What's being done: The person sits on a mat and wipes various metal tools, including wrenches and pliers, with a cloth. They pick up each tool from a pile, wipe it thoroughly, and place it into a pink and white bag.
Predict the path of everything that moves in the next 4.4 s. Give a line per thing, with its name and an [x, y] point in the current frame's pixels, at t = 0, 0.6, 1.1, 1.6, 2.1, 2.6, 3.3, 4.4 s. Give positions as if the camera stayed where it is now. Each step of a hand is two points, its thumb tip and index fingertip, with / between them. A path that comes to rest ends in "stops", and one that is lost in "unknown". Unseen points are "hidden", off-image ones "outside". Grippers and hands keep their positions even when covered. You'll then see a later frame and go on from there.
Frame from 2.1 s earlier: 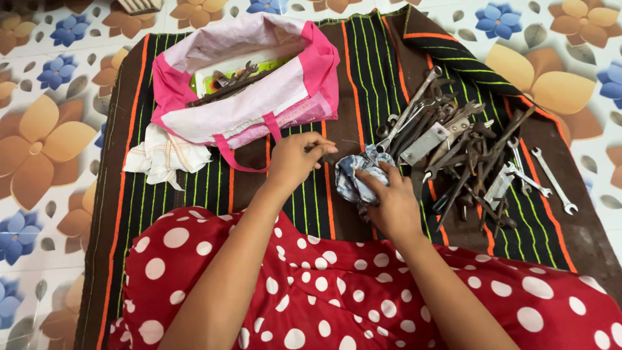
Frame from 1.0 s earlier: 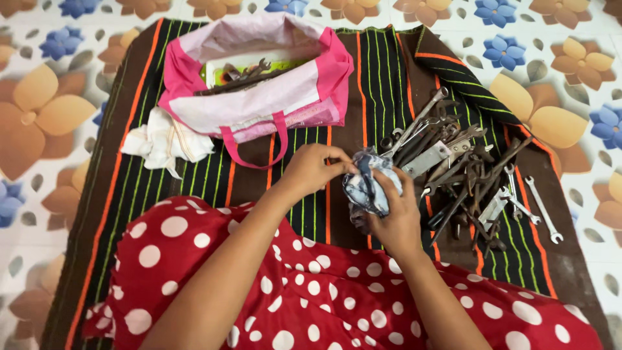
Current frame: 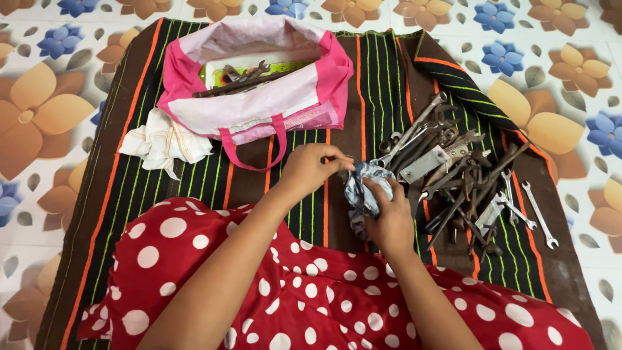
blue and white patterned cloth: [367, 191] [355, 186] [374, 181] [379, 176] [404, 177] [361, 194] [396, 182] [369, 193]
large open-ended steel wrench: hidden [348, 153] [344, 155] [349, 155] [363, 148] [349, 154] [361, 149] hidden
left hand: [354, 165]/[351, 160] [342, 153]/[337, 155] [313, 133]/[320, 141] [332, 142]/[339, 149] [326, 137]/[336, 142] [343, 149]/[346, 157] [327, 134]/[336, 140] [352, 153]/[354, 161]
right hand: [368, 217]/[365, 177] [356, 218]/[355, 177] [373, 208]/[380, 168] [374, 208]/[373, 167] [401, 194]/[424, 155] [359, 215]/[367, 173] [395, 198]/[415, 162] [367, 207]/[380, 168]

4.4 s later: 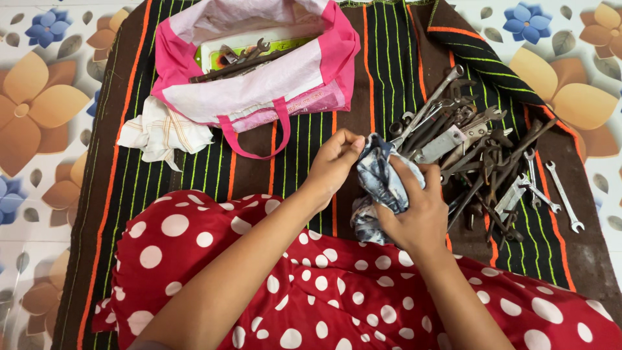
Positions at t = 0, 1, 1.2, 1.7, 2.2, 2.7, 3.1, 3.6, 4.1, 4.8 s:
blue and white patterned cloth: [381, 185] [400, 178] [378, 189] [378, 187] [408, 179] [391, 186] [394, 185] [399, 183] [439, 166] [387, 189]
large open-ended steel wrench: hidden [371, 145] [368, 147] [355, 155] [367, 135] [390, 142] [391, 148] [390, 159] [373, 126] [368, 154]
left hand: [362, 140]/[364, 149] [347, 129]/[354, 135] [359, 138]/[363, 146] [347, 130]/[353, 136] [318, 114]/[329, 121] [336, 119]/[349, 121] [334, 126]/[347, 120] [350, 136]/[368, 148] [341, 127]/[361, 128] [351, 136]/[367, 134]
right hand: [379, 199]/[393, 157] [399, 190]/[416, 151] [377, 201]/[390, 160] [378, 203]/[392, 161] [409, 182]/[435, 157] [402, 176]/[398, 168] [403, 179]/[406, 164] [411, 174]/[415, 160] [450, 164]/[471, 138] [387, 193]/[403, 161]

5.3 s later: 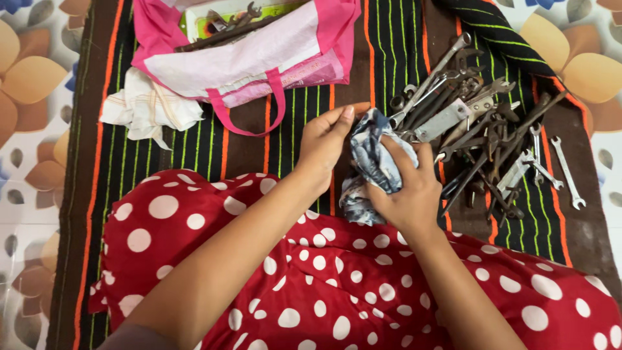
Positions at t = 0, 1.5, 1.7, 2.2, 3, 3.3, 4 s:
blue and white patterned cloth: [372, 163] [386, 164] [401, 158] [397, 157] [395, 159] [384, 163] [392, 157]
left hand: [352, 108]/[369, 106] [354, 103]/[374, 105] [346, 96]/[365, 98] [355, 105]/[376, 106] [348, 106]/[367, 106] [355, 111]/[372, 111] [345, 103]/[362, 103]
right hand: [371, 180]/[387, 138] [384, 167]/[405, 133] [403, 154]/[424, 125] [401, 150]/[423, 124] [401, 154]/[422, 130] [385, 161]/[407, 131] [397, 155]/[417, 128]

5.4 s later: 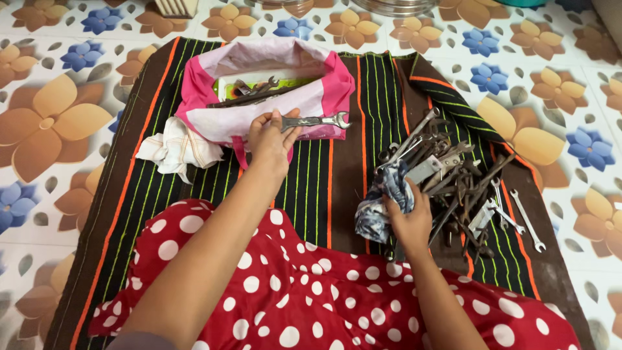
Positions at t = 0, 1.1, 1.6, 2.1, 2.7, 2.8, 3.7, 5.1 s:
blue and white patterned cloth: [385, 199] [349, 185] [349, 184] [348, 182] [350, 183] [349, 183] [350, 184] [358, 173]
large open-ended steel wrench: [311, 121] [254, 93] [258, 95] [259, 96] [263, 93] [263, 94] [261, 89] [265, 77]
left hand: [276, 112]/[275, 114] [220, 88]/[222, 91] [228, 95]/[229, 95] [225, 100]/[230, 102] [235, 95]/[240, 89] [243, 99]/[249, 94] [239, 86]/[230, 86] [285, 117]/[276, 93]
right hand: [387, 199]/[407, 180] [350, 181]/[368, 159] stops

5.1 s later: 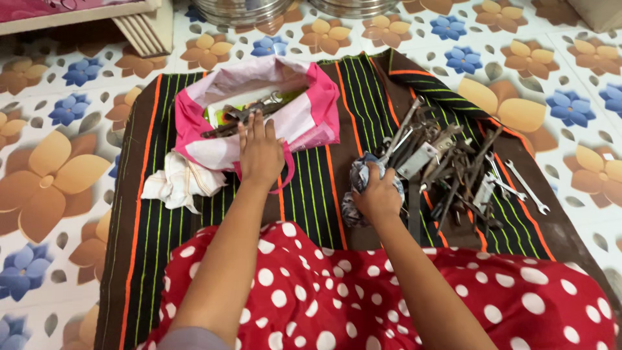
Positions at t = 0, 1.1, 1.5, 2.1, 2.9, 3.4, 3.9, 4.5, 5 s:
blue and white patterned cloth: [363, 183] [418, 215] [416, 214] [416, 214] [413, 213] [412, 217] [404, 210] [384, 199] [372, 195]
flat rectangular metal plate: [417, 160] [417, 160] [420, 162] [415, 165] [366, 164] [354, 178] [348, 188] [348, 190] [347, 183]
left hand: [282, 140]/[269, 118] [418, 155]/[412, 155] [428, 148]/[434, 144] [421, 153]/[427, 138] [356, 155]/[354, 143] [341, 171]/[339, 160] [345, 183]/[342, 170] [340, 187]/[339, 176] [334, 187]/[337, 187]
right hand: [352, 192]/[370, 163] [414, 210]/[426, 181] [413, 210]/[424, 183] [412, 211]/[423, 182] [409, 210]/[420, 181] [406, 212]/[418, 184] [403, 205]/[419, 182] [381, 199]/[395, 175] [373, 203]/[378, 169]

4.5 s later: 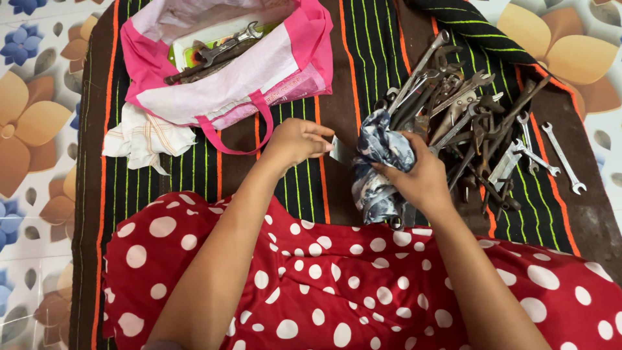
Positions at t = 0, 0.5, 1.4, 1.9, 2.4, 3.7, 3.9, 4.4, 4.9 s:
blue and white patterned cloth: [381, 165] [360, 164] [366, 156] [395, 136] [386, 137] [368, 160] [369, 159] [367, 163] [364, 164]
flat rectangular metal plate: [342, 151] [340, 143] [336, 128] [338, 107] [342, 103] [350, 112] stops
left hand: [330, 148]/[332, 134] [326, 146]/[331, 145] [324, 123]/[326, 122] [307, 100]/[313, 100] [325, 99]/[322, 93] [348, 114]/[348, 119] stops
right hand: [377, 166]/[398, 135] [362, 173]/[370, 132] [366, 157]/[383, 125] [405, 131]/[423, 108] [391, 144]/[409, 109] [374, 155]/[385, 123] [375, 155]/[385, 122] [374, 156]/[384, 126] [371, 157]/[382, 127]

